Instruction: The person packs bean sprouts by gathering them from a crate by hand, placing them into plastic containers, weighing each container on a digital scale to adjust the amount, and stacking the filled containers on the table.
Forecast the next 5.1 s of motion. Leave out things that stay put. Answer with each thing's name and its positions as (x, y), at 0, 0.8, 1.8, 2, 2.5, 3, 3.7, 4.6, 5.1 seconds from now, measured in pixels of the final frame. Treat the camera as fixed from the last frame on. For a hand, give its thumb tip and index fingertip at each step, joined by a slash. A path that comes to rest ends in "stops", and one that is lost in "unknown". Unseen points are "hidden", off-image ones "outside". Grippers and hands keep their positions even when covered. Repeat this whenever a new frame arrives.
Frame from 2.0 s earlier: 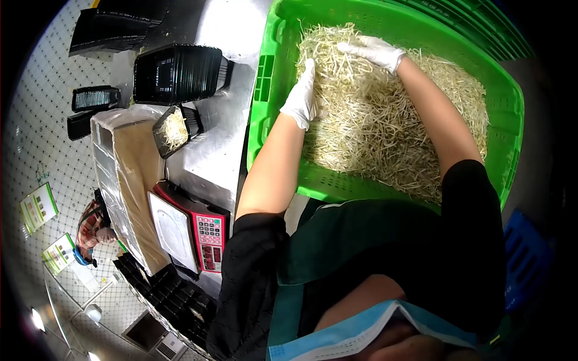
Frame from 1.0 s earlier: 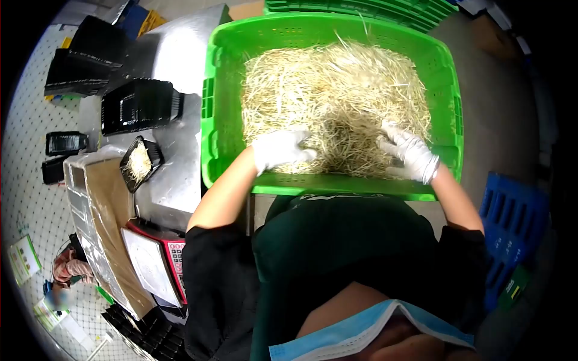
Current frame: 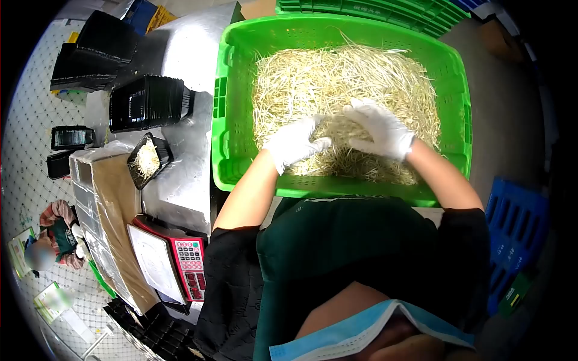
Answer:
bunch of bean sprouts: hidden hidden hidden hidden hidden hidden (386, 48) (382, 113) (381, 107)
left hand: (332, 142)/(320, 114) (371, 147)/(366, 92) (333, 127)/(331, 93) (333, 119)/(332, 92) (336, 123)/(345, 103) (358, 148)/(374, 120) (349, 130)/(365, 107) (386, 128)/(365, 81) (374, 117)/(365, 72)
right hand: (352, 127)/(346, 102) (383, 121)/(383, 85) (385, 134)/(388, 100) (408, 124)/(409, 93) (410, 120)/(413, 93) (359, 131)/(356, 113) (394, 56)/(393, 37) (377, 132)/(392, 84) (390, 129)/(398, 78)

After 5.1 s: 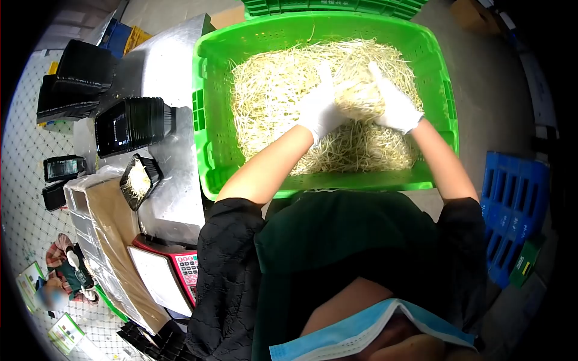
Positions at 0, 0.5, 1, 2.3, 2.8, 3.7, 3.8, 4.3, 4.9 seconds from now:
black plastic tray: (112, 128) (112, 128) (112, 128) (115, 127) (80, 154) (299, 92) (244, 123) (144, 296) (152, 298)
bunch of bean sprouts: (359, 96) (363, 104) (372, 96) (357, 110) (368, 82) (313, 77) (241, 118) (142, 293) (148, 295)
left hand: (353, 108)/(336, 64) (335, 104)/(339, 75) (346, 116)/(364, 90) (106, 137)/(102, 140) (79, 193)/(75, 186) (298, 126)/(247, 93) (255, 149)/(206, 128) (156, 293)/(146, 293) (153, 293)/(138, 295)
right hand: (371, 117)/(371, 65) (379, 117)/(380, 69) (376, 99)/(382, 63) (344, 121)/(357, 68) (364, 110)/(377, 65) (305, 78)/(267, 66) (245, 126)/(200, 110) (157, 299)/(127, 299) (155, 287)/(141, 289)

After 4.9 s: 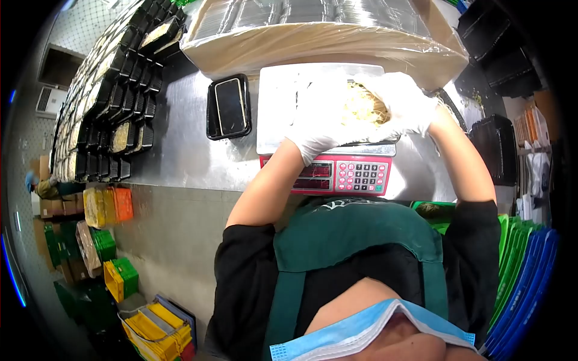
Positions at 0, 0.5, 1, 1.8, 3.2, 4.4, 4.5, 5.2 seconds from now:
bunch of bean sprouts: (352, 105) (355, 111) (351, 113) (355, 111) (358, 114) (347, 114) (348, 112) (347, 117)
left hand: (367, 128)/(339, 73) (321, 108)/(315, 70) (364, 121)/(365, 103) (343, 116)/(328, 73) (367, 138)/(356, 93) (361, 137)/(355, 97) (361, 136)/(357, 95) (244, 108)/(240, 89)
right hand: (370, 129)/(354, 87) (417, 115)/(411, 74) (391, 126)/(380, 90) (404, 85)/(398, 66) (398, 136)/(398, 117) (347, 119)/(348, 91) (347, 121)/(348, 88) (420, 48)/(412, 32)

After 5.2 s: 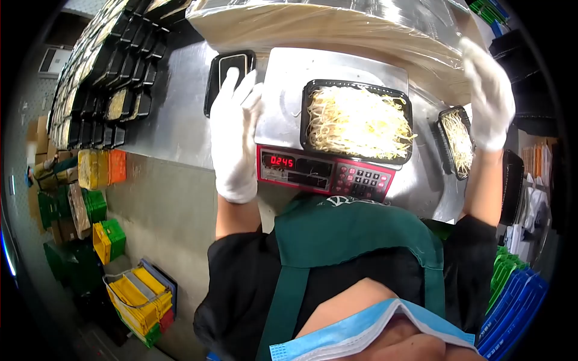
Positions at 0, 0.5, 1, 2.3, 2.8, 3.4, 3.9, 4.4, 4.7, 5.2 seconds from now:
black plastic tray: (357, 121) (357, 121) (357, 121) (223, 110) (101, 107) hidden hidden hidden hidden hidden
clear plastic lid: hidden (367, 106) (357, 118) (223, 106) (98, 105) hidden hidden hidden hidden hidden
bunch of bean sprouts: (358, 122) (358, 122) (357, 122) (220, 111) (98, 106) hidden hidden hidden hidden hidden
left hand: (243, 103)/(242, 75) (328, 90)/(327, 66) (321, 79)/(316, 62) (210, 130)/(223, 121) (116, 107)/(123, 108) (285, 106)/(288, 80) (442, 289)/(447, 288) (438, 283)/(441, 281) (436, 287)/(439, 284) (426, 298)/(435, 287)
right hand: (460, 72)/(457, 53) (418, 108)/(421, 94) (391, 89)/(388, 85) (379, 145)/(375, 120) (399, 150)/(400, 131) (406, 231)/(411, 218) (450, 306)/(453, 304) (425, 301)/(428, 299) (435, 293)/(437, 291) (415, 298)/(416, 299)

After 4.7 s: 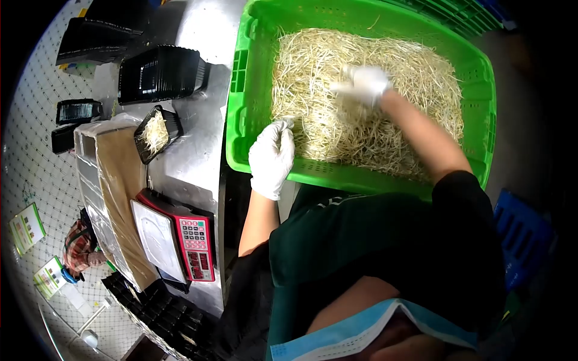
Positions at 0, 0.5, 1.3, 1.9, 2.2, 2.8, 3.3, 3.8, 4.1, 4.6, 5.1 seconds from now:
left hand: (286, 131)/(285, 124) (311, 143)/(299, 123) (393, 114)/(395, 100) (380, 132)/(390, 95) (368, 129)/(374, 88) (369, 105)/(364, 69) (395, 99)/(384, 66) (410, 67)/(390, 52) (408, 109)/(404, 108) (409, 118)/(429, 89) (412, 116)/(405, 96)
right hand: (338, 94)/(347, 81) (337, 139)/(353, 125) (423, 132)/(423, 89) (408, 140)/(400, 104) (406, 142)/(397, 101) (407, 105)/(412, 74) (436, 150)/(448, 105) (427, 76)/(435, 61) (417, 83)/(413, 58) (399, 54)/(410, 38) (432, 57)/(430, 43)

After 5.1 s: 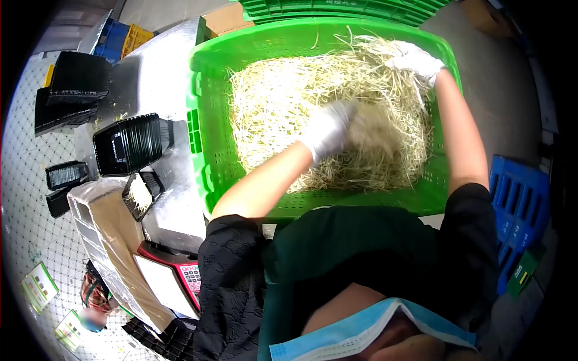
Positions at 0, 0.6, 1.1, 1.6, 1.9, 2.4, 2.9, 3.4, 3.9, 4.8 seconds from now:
left hand: (369, 134)/(359, 113) (337, 150)/(344, 115) (337, 149)/(350, 126) (335, 153)/(332, 122) (334, 137)/(338, 110) (324, 127)/(316, 104) (363, 124)/(364, 96) (369, 156)/(394, 143) (387, 134)/(366, 84) (367, 122)/(357, 77)
right hand: (381, 62)/(378, 44) (386, 135)/(380, 95) (379, 184)/(372, 141) (395, 180)/(394, 121) (398, 139)/(398, 100) (348, 116)/(348, 93) (397, 146)/(407, 101) (380, 80)/(395, 64) (387, 115)/(386, 100) (390, 125)/(396, 82)

